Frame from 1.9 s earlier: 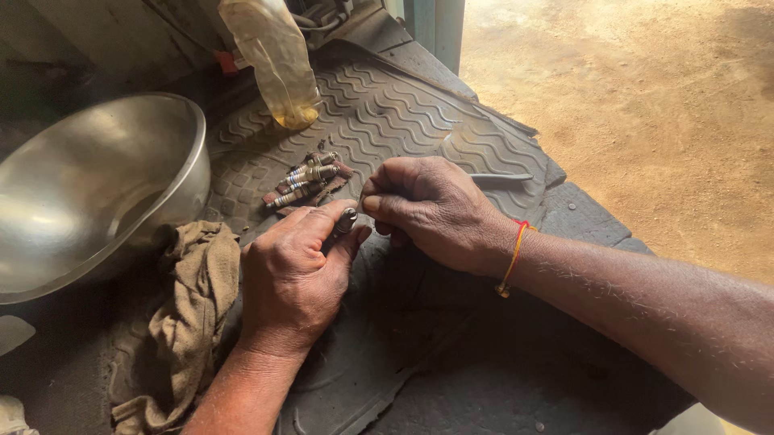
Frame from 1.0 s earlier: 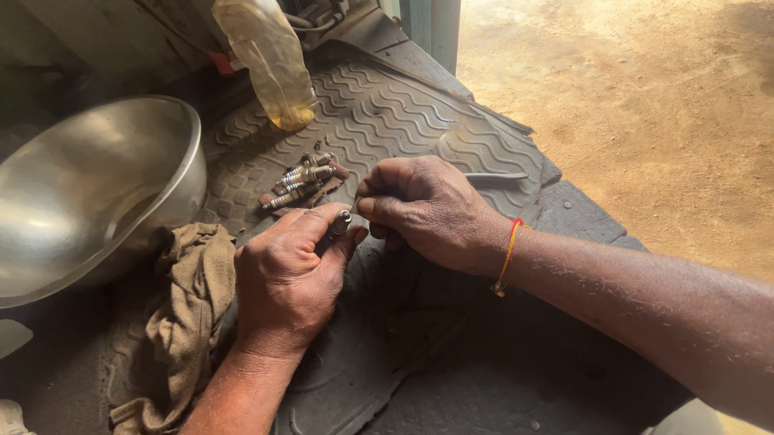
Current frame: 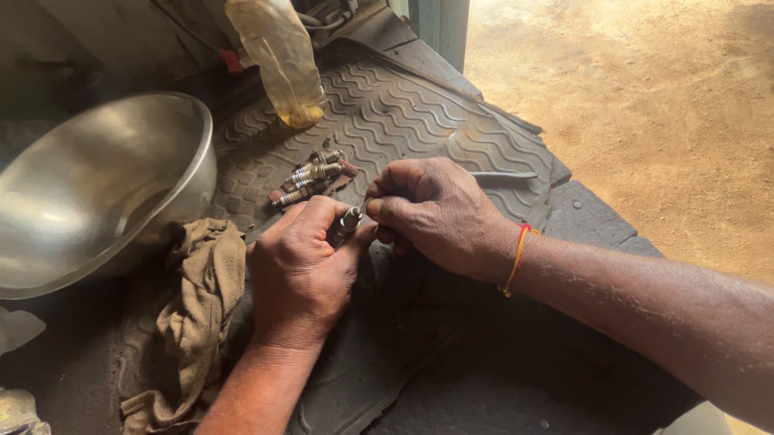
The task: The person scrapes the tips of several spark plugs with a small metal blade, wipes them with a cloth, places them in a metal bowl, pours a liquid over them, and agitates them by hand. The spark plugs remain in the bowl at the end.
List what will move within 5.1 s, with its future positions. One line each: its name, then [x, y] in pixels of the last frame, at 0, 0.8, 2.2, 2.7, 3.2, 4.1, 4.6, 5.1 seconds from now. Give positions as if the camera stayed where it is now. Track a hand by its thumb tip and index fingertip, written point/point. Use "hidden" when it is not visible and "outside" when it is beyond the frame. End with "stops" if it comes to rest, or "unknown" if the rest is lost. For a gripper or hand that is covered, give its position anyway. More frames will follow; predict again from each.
spark plug: [347, 224] [348, 220] [345, 210] [346, 220] [341, 221] [332, 222] [331, 225] [331, 229]
left hand: [375, 225]/[348, 217] [368, 225]/[342, 221] [359, 213]/[331, 203] [367, 228]/[347, 201] [361, 231]/[335, 215] [355, 230]/[332, 211] [360, 230]/[335, 219] [361, 231]/[335, 219]
right hand: [369, 208]/[366, 213] [370, 208]/[368, 214] [360, 256]/[359, 249] [368, 200]/[368, 205] [370, 204]/[365, 209] [376, 204]/[378, 190] [367, 210]/[375, 198] [361, 232]/[375, 219]

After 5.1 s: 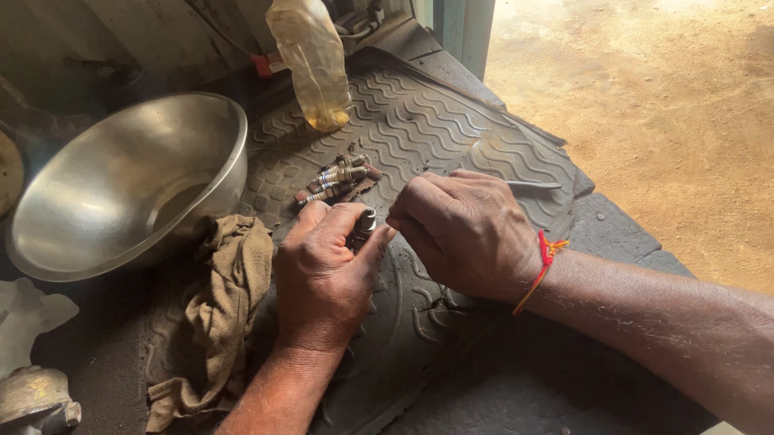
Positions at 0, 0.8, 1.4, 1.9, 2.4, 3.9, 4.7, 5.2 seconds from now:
left hand: [392, 228]/[367, 215] [388, 232]/[365, 210] [390, 234]/[374, 211] [390, 235]/[373, 204] [383, 242]/[374, 202] [380, 240]/[369, 216] stops
right hand: [394, 229]/[409, 217] [399, 227]/[402, 217] [399, 230]/[405, 220] [408, 234]/[400, 222] [405, 217]/[408, 209] [401, 206]/[411, 202] [399, 224]/[401, 212] [400, 223]/[400, 211]

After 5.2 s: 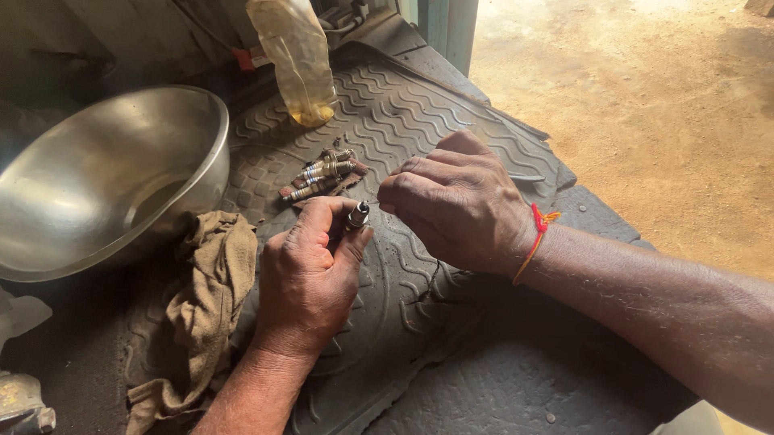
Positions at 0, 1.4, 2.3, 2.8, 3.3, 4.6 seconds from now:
left hand: [368, 225]/[353, 209] [370, 225]/[359, 206] [370, 224]/[362, 201] stops
right hand: [387, 212]/[387, 200] [386, 210]/[393, 199] [392, 221]/[387, 214] [391, 205]/[397, 192] [387, 227]/[394, 229] [388, 207]/[395, 192]

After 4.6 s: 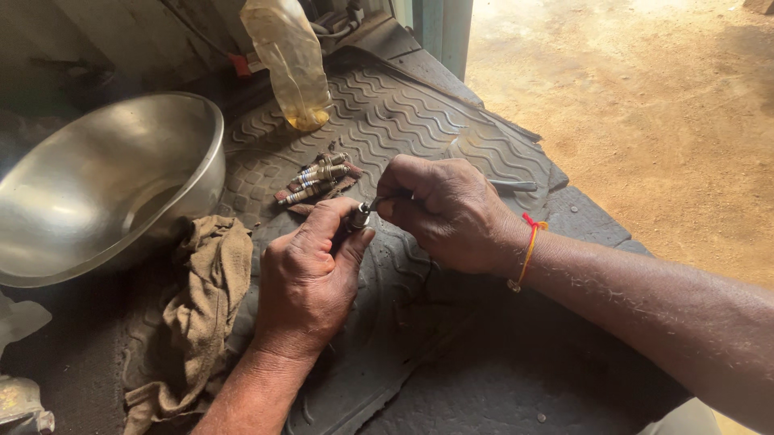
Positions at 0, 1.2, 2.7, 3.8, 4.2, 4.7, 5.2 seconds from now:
left hand: [370, 229]/[359, 204] [377, 233]/[355, 217] [373, 235]/[366, 201] [375, 224]/[357, 210] [375, 224]/[354, 210] [377, 225]/[354, 212] [377, 225]/[351, 222]
right hand: [381, 211]/[388, 196] [383, 213]/[388, 210] [375, 195]/[377, 201] [383, 204]/[371, 189] [392, 200]/[382, 186] [392, 194]/[391, 200] [388, 203]/[386, 207]

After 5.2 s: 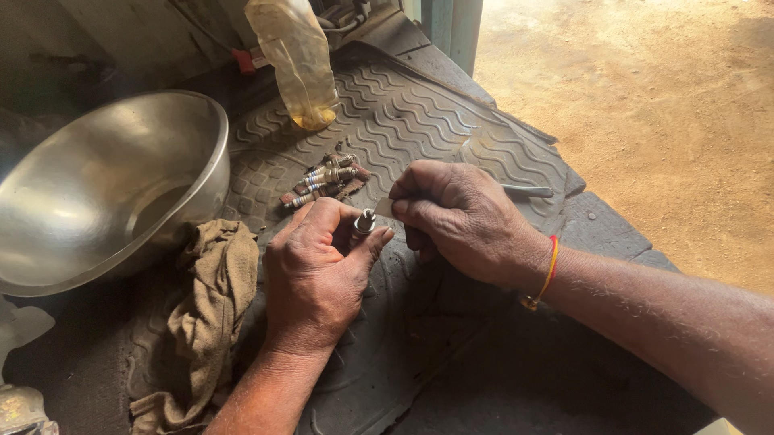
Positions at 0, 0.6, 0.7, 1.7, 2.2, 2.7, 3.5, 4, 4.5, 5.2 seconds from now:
small flat metal blade: [386, 208] [395, 192] [392, 196] [380, 210] [381, 209] [377, 208] [396, 163] [386, 202] [386, 212] [389, 196]
left hand: [387, 231]/[360, 228] [388, 231]/[353, 234] [388, 232]/[354, 232] [385, 228]/[352, 233] [388, 231]/[357, 232] [388, 233]/[364, 227] [388, 233]/[372, 214] [383, 234]/[366, 218] [385, 242]/[373, 223] [364, 225]/[367, 201]
right hand: [399, 209]/[396, 212] [407, 191]/[403, 198] [403, 198]/[400, 201] [392, 213]/[392, 199] [386, 215]/[394, 209] [390, 216]/[391, 203] [410, 178]/[405, 165] [399, 209]/[402, 195] [398, 219]/[399, 207] [409, 202]/[409, 195]

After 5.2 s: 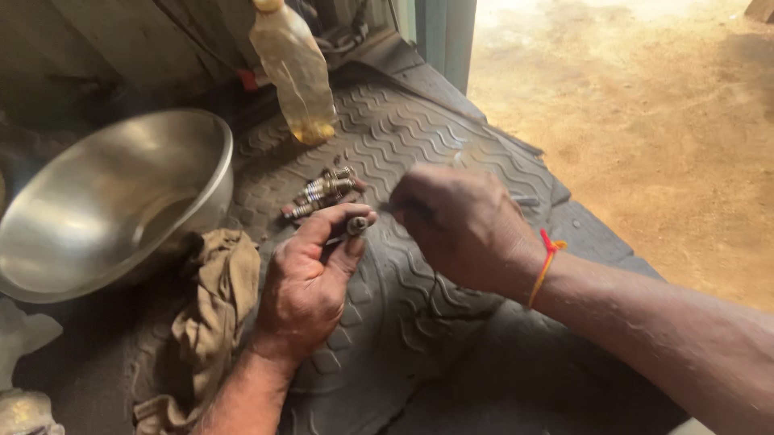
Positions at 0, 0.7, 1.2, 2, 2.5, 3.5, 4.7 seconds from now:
spark plug: [354, 226] [353, 219] [354, 222] [357, 236] [356, 229] [374, 236] [374, 239]
small flat metal blade: [387, 208] [359, 307] [360, 312] [404, 200] [401, 210] [396, 306] [396, 306]
slim metal hand tool: [524, 202] [524, 202] [524, 202] hidden hidden hidden [425, 207]
left hand: [363, 235]/[366, 212] [346, 226]/[360, 210] [342, 224]/[363, 220] [372, 245]/[358, 222] [368, 234]/[359, 224] [382, 245]/[371, 224] [380, 238]/[365, 230]
right hand: [405, 213]/[405, 207] [376, 309]/[377, 302] [378, 314]/[378, 306] [416, 202]/[408, 191] [409, 211]/[412, 208] [457, 195]/[464, 201] [403, 213]/[409, 212]

